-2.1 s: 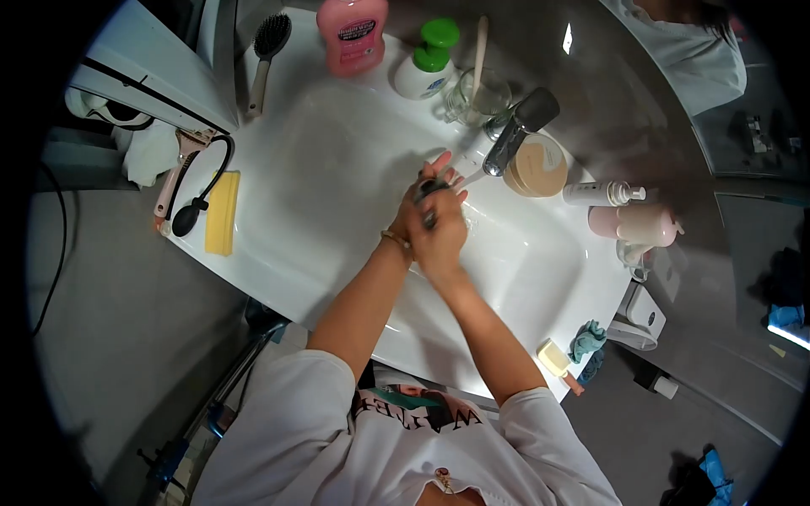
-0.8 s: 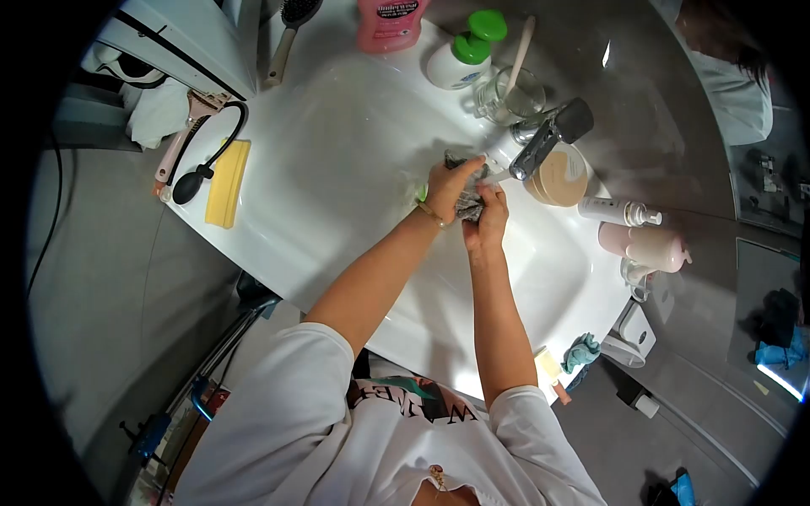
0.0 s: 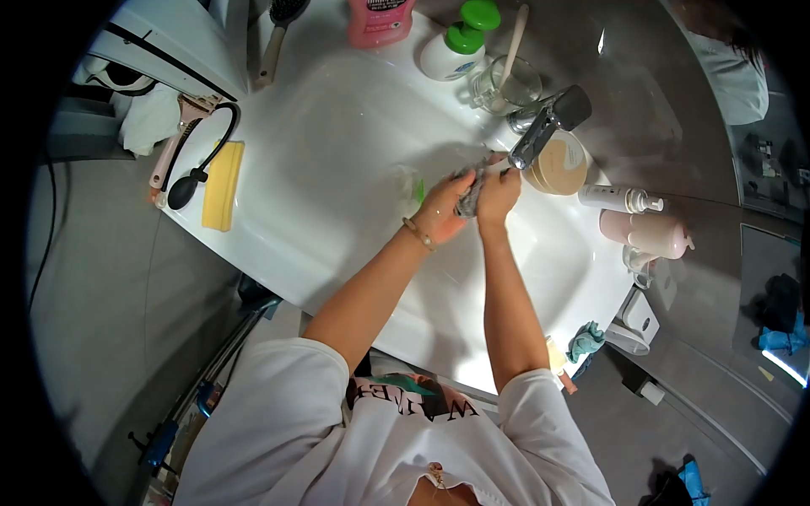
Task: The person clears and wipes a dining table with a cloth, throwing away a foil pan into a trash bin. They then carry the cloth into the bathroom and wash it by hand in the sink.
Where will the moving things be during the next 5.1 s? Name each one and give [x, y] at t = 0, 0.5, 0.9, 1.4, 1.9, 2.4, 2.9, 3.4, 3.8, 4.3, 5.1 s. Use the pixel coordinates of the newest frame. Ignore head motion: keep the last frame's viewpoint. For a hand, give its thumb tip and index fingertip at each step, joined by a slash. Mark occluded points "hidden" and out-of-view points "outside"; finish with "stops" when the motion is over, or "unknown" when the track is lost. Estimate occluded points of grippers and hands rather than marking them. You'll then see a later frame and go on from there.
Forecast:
grey cloth: [473, 190] [457, 180] [477, 166] [466, 174] [453, 176] [460, 174] [472, 204] [502, 224] [502, 224] [502, 224] [468, 213]
green brush in clear plastic wrapper: [410, 188] [410, 188] [410, 188] [410, 188] [410, 188] [410, 188] [410, 188] [429, 191] [455, 182] [461, 178] [394, 143]
left hand: [469, 171]/[483, 164] [446, 150]/[473, 156] [469, 146]/[478, 160] [467, 148]/[466, 143] [455, 159]/[475, 154] [446, 148]/[461, 159] [454, 183]/[423, 173] [415, 188]/[402, 184] [443, 158]/[431, 156] [467, 164]/[472, 169] [408, 163]/[389, 158]
right hand: [490, 158]/[492, 162] [467, 164]/[470, 161] [499, 148]/[479, 168] [464, 176]/[474, 170] [442, 178]/[451, 178] [480, 162]/[471, 172] [497, 184]/[490, 198] [434, 215]/[450, 189] [466, 200]/[463, 184] [471, 191]/[462, 180] [471, 223]/[498, 211]

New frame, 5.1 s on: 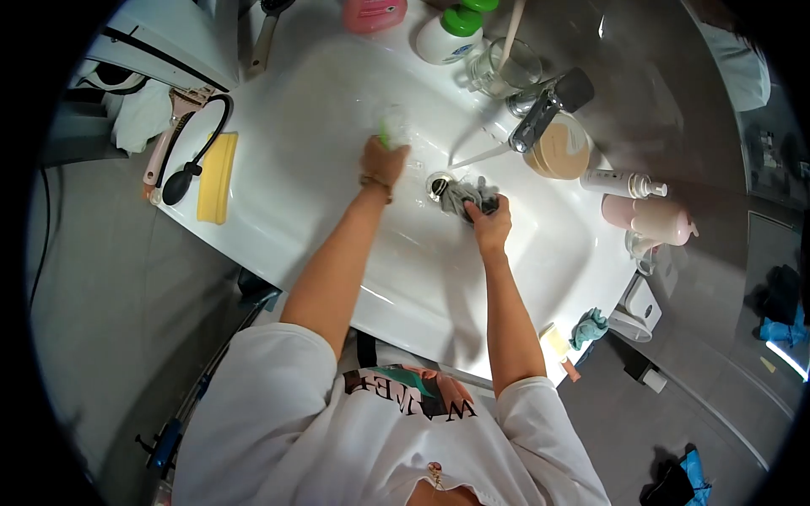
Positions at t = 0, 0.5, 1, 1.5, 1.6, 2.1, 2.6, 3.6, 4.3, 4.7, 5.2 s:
grey cloth: [468, 199] [458, 183] [439, 176] [474, 168] [477, 171] [463, 204] [450, 208] [474, 244] [505, 268] [497, 240] [483, 232]
green brush in clear plastic wrapper: [391, 129] [351, 158] stops
left hand: [406, 148]/[387, 144] [461, 147]/[469, 161] [436, 157]/[454, 154] [473, 138]/[482, 142] [477, 139]/[487, 145] [458, 163]/[468, 178] [456, 197]/[468, 201] [462, 202]/[474, 209] [512, 296]/[510, 290] [495, 270]/[492, 233] [476, 254]/[463, 248]
right hand: [472, 208]/[499, 196] [451, 176]/[461, 176] [448, 176]/[449, 161] [523, 168]/[548, 148] [545, 136]/[580, 109] [490, 193]/[533, 178] [426, 211]/[446, 210] [485, 234]/[483, 235] [514, 240]/[506, 234] [506, 196]/[492, 219] [526, 198]/[489, 206]

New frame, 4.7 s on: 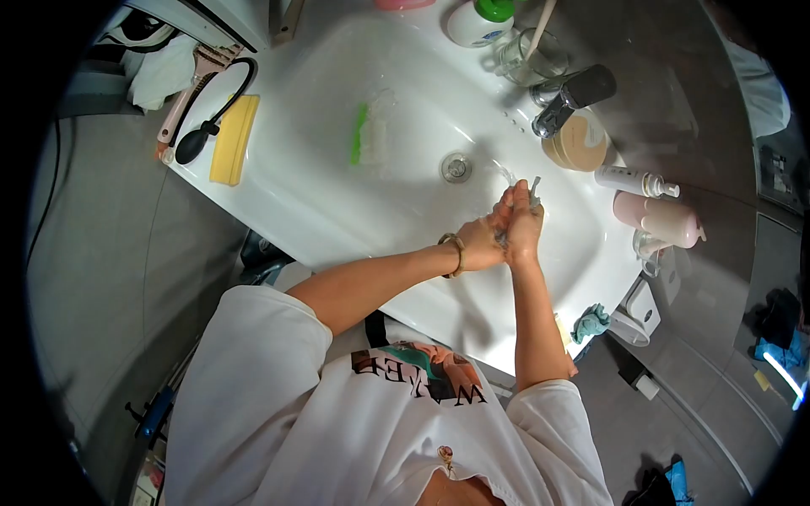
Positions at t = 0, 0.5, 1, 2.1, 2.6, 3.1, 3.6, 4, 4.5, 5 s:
grey cloth: [513, 221] [500, 212] [529, 292] [514, 227] [528, 323] [520, 242] [500, 232] [480, 234] [467, 243] [451, 237]
green brush in clear plastic wrapper: [370, 133] [370, 133] [370, 133] [370, 133] [370, 133] [370, 133] [370, 133] [370, 133] [375, 125] [373, 84]
left hand: [506, 253]/[506, 217] [489, 235]/[475, 230] [567, 280]/[536, 293] [510, 265]/[497, 270] [559, 302]/[527, 334] [519, 260]/[503, 256] [494, 236]/[485, 230] [438, 203]/[422, 175] [386, 159]/[353, 144] [394, 120]/[366, 99]
right hand: [524, 180]/[508, 202] [543, 184]/[505, 189] [599, 226]/[569, 248] [557, 192]/[534, 186] [627, 272]/[601, 254] [535, 186]/[516, 205] [525, 189]/[509, 200] [462, 190]/[458, 173] [456, 197]/[457, 180] [440, 173]/[442, 169]

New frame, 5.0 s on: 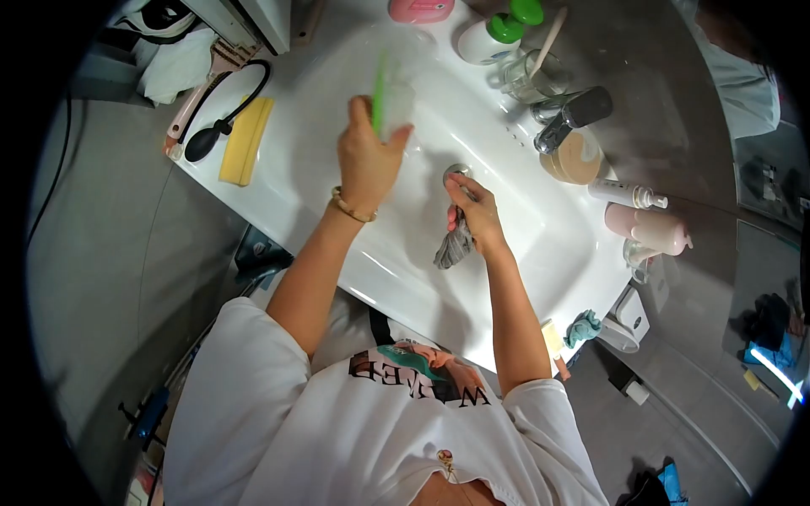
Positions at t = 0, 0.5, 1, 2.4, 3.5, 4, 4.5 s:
grey cloth: [454, 244] [469, 284] [563, 340] [485, 468] outside outside outside
green brush in clear plastic wrapper: [391, 96] [412, 85] [419, 138] [509, 484] outside outside outside
left hand: [409, 131]/[384, 110] [353, 126]/[369, 91] [396, 170]/[406, 146] [496, 465]/[497, 458] outside outside outside
right hand: [447, 183]/[447, 179] [464, 233]/[462, 227] [611, 299]/[596, 259] outside outside unknown

